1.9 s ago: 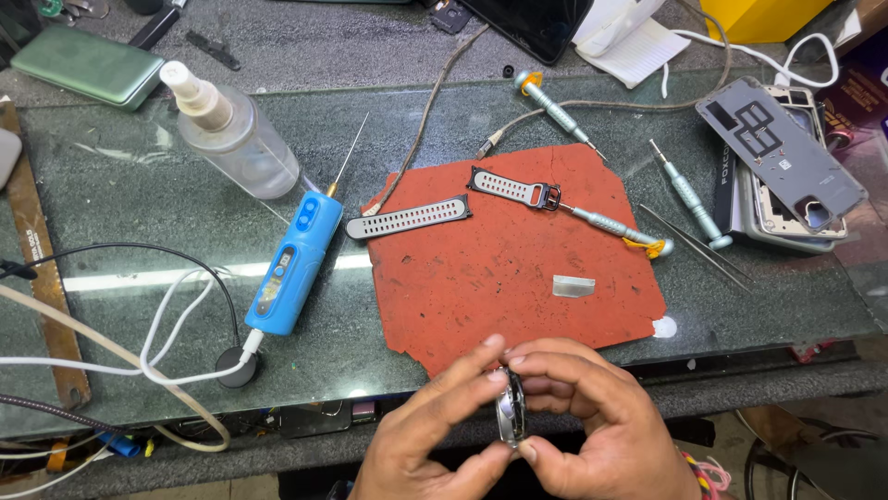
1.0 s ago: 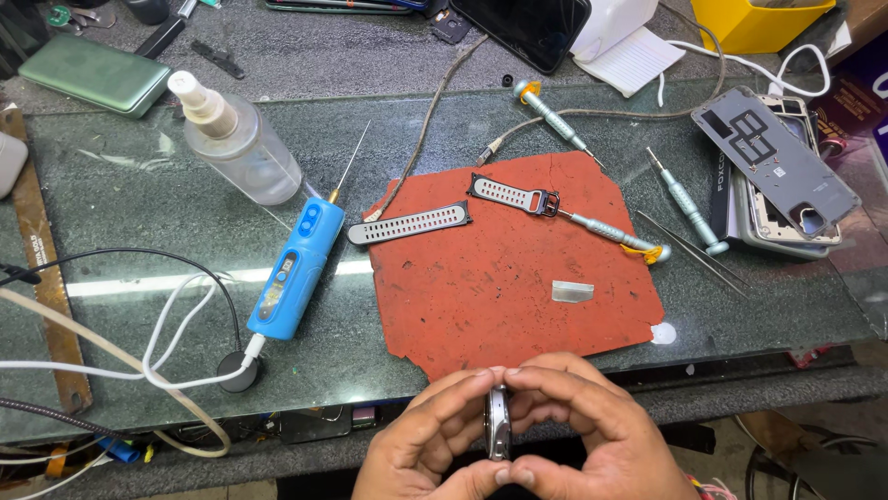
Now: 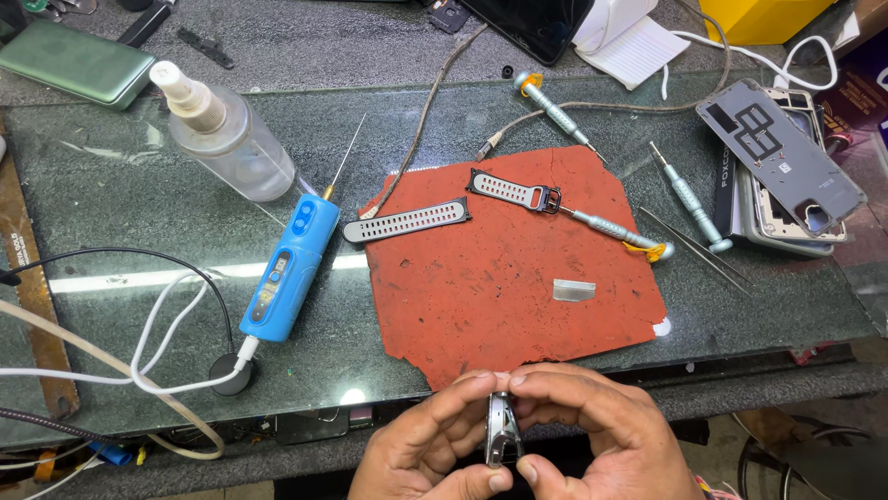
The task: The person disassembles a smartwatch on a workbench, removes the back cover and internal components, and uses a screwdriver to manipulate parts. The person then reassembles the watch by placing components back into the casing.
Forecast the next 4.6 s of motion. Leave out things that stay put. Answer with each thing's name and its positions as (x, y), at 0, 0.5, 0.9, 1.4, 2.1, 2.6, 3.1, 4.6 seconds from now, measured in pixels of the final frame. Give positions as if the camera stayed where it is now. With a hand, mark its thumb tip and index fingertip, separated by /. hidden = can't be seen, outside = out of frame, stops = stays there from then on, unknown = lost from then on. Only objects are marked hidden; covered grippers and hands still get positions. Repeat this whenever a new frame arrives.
silver smartwatch case with green circuit board: (495, 428) (494, 431) (495, 436) (501, 439) (503, 444) (508, 453) (511, 464) (520, 479)
round black smartwatch back cover: (512, 426) (522, 430) (537, 433) (547, 441) (546, 443) (540, 457) (545, 467) (551, 484)
left hand: (499, 478)/(491, 380) (498, 478)/(492, 380) (489, 472)/(499, 384) (481, 462)/(505, 389) (479, 458)/(512, 393) (500, 497)/(510, 407) (502, 498)/(517, 416) outside/(523, 438)
right hand: (522, 461)/(517, 380) (541, 466)/(523, 396) (558, 466)/(533, 394) (569, 461)/(539, 392) (565, 452)/(531, 393) (550, 498)/(531, 411) outside/(534, 426) outside/(544, 479)

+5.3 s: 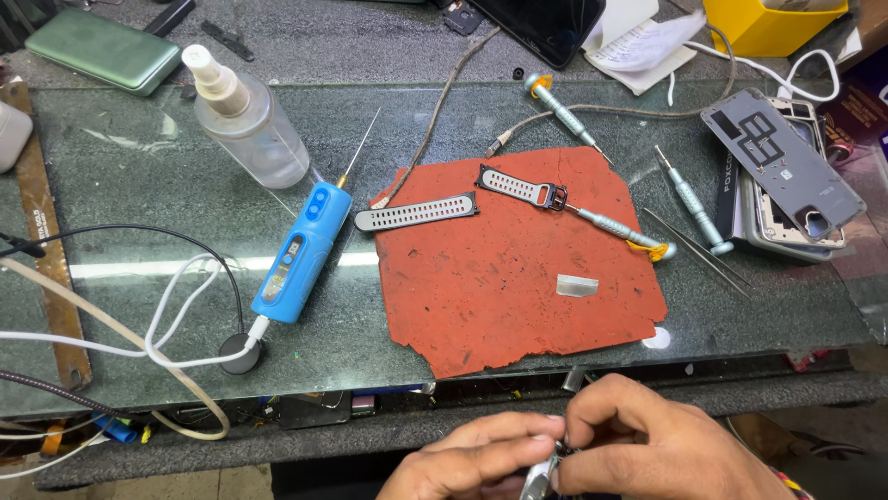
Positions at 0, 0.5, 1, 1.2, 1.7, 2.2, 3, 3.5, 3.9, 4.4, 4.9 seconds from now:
silver smartwatch case with green circuit board: (538, 479) (547, 486) (549, 491) (550, 491) (543, 483) (529, 466) (501, 357) (505, 315) (504, 308) (511, 309) (514, 310)
round black smartwatch back cover: (562, 479) hidden hidden hidden (582, 490) (601, 474) (623, 321) (611, 293) (609, 288) stops
left hand: outside/(549, 456) outside/(559, 466) outside/(564, 467) outside/(562, 468) outside/(559, 452) (505, 470)/(540, 418) (504, 400)/(493, 310) (487, 360)/(485, 283) (484, 348)/(482, 318) (490, 334)/(487, 317) (493, 329)/(495, 316)
right hand: outside/(566, 488) outside/(576, 494) outside/(576, 493) outside/(580, 493) outside/(582, 488) outside/(620, 442) (616, 350)/(652, 323) (609, 319)/(631, 304) (608, 314)/(627, 300) (606, 309)/(623, 298) (603, 305)/(620, 296)

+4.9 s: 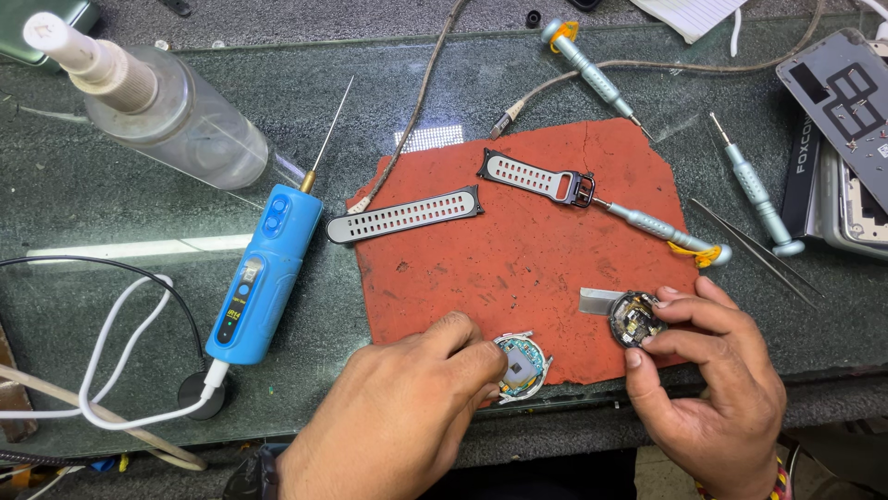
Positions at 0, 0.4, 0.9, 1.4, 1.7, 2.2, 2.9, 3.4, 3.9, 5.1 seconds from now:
silver smartwatch case with green circuit board: (518, 367) (522, 367) (519, 370) (519, 369) (518, 370) (527, 369) (527, 371) (522, 373) (519, 375) (508, 385)
round black smartwatch back cover: (637, 319) (636, 318) (637, 319) (638, 318) (638, 320) (640, 319) (639, 320) (639, 321) (637, 322) (631, 339)
left hand: (492, 394)/(494, 372) (473, 392)/(493, 367) (467, 402)/(494, 389) (472, 407)/(496, 392) (473, 407)/(493, 386) (474, 396)/(490, 388) (470, 396)/(503, 375) (474, 414)/(505, 394) (477, 423)/(502, 407) (539, 421)/(481, 333)

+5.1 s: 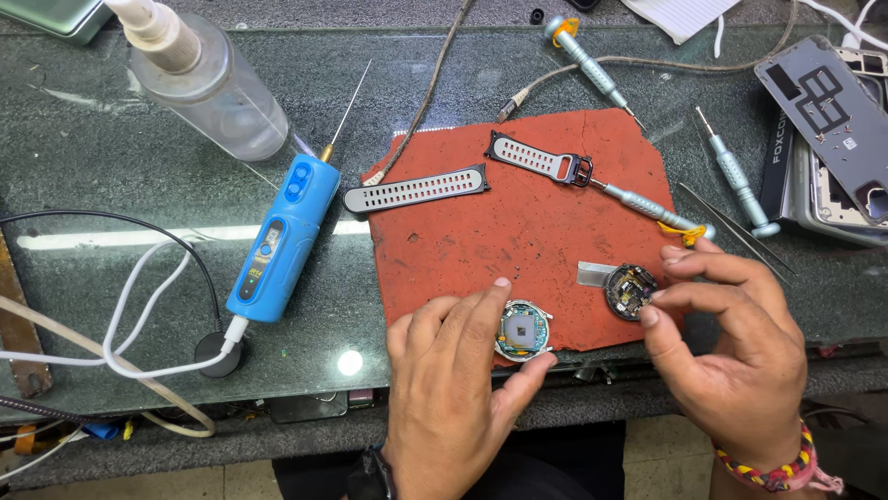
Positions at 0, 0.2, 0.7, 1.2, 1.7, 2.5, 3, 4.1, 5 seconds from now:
silver smartwatch case with green circuit board: (522, 331) (521, 333) (512, 340) (509, 344) (511, 337) (513, 333) (507, 333) (498, 330) (494, 328)
left hand: (547, 366)/(499, 280) (528, 377)/(487, 267) (514, 377)/(450, 256) (506, 376)/(441, 254) (505, 375)/(442, 251) (546, 370)/(461, 260) (493, 372)/(471, 255) (461, 362)/(468, 255) (453, 363)/(470, 258)
right hand: (643, 306)/(660, 294) (581, 322)/(582, 297) (540, 348)/(521, 324) (531, 342)/(516, 318) (521, 317)/(486, 289) (544, 335)/(537, 311) (547, 345)/(543, 326) (546, 354)/(539, 339) (546, 353)/(529, 339)

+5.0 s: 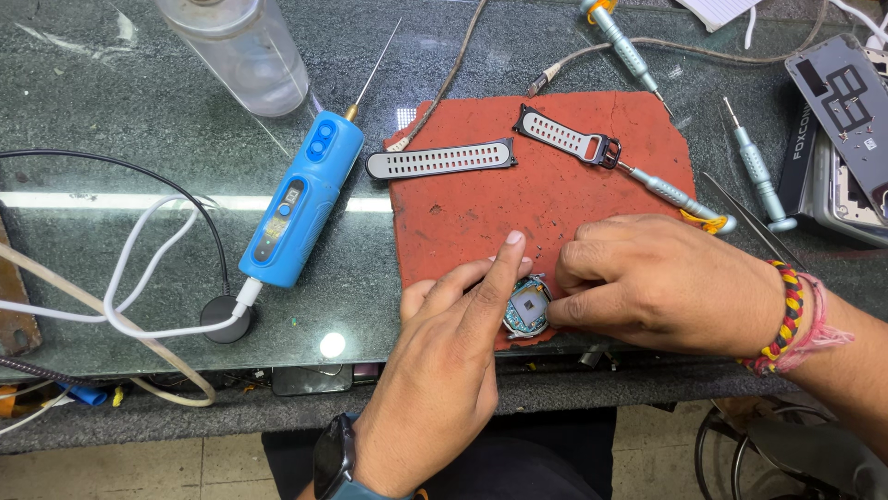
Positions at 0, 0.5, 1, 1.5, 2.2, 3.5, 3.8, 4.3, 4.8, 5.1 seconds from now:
silver smartwatch case with green circuit board: (526, 307) (525, 308) (525, 310) (530, 309) (549, 317) (562, 311) stops
left hand: (478, 341)/(513, 233) (477, 344)/(512, 235) (480, 339)/(515, 233) (494, 329)/(507, 235) (537, 357)/(507, 250) (558, 349)/(537, 253) (566, 350)/(538, 261) (560, 349)/(532, 304) (557, 347)/(523, 323) (557, 342)/(522, 321)
right hand: (576, 334)/(559, 319) (586, 344)/(562, 323) (566, 333)/(562, 315) (564, 307)/(554, 279) (563, 299)/(547, 284) (590, 337)/(594, 279) (602, 395)/(572, 335) (546, 452)/(555, 352) (539, 456)/(545, 344) (559, 432)/(543, 349)

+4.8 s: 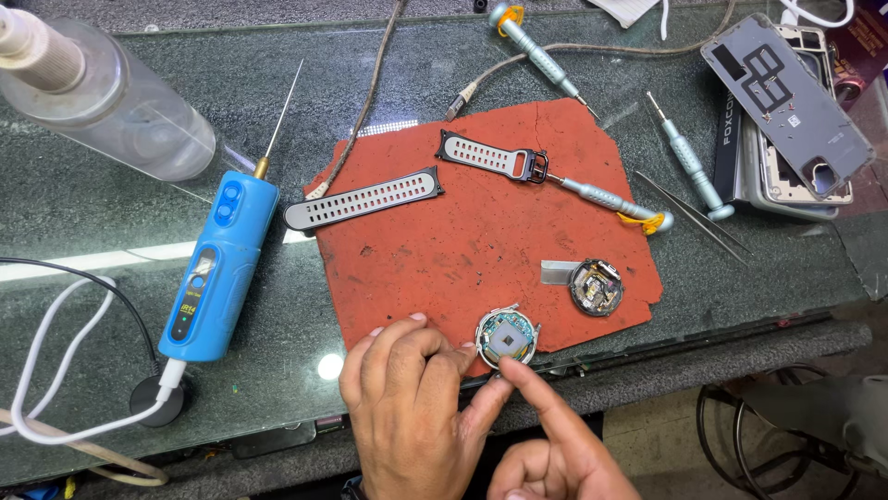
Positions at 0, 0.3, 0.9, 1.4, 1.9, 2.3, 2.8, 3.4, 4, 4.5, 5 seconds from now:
left hand: (507, 379)/(468, 360) (506, 374)/(466, 358) (498, 385)/(490, 355) (497, 385)/(483, 364) (497, 381)/(481, 361) (499, 382)/(484, 360) (490, 388)/(483, 362) (506, 391)/(484, 361) (501, 389)/(496, 367) (502, 387)/(492, 361) (505, 398)/(489, 373)
right hand: (506, 491)/(508, 365) (522, 465)/(505, 372) (525, 463)/(518, 368) (506, 480)/(504, 364) (542, 458)/(510, 365) (541, 447)/(516, 362) (498, 463)/(500, 369) (518, 459)/(514, 426) (517, 435)/(512, 410) (524, 441)/(518, 415) (641, 233)/(641, 195)

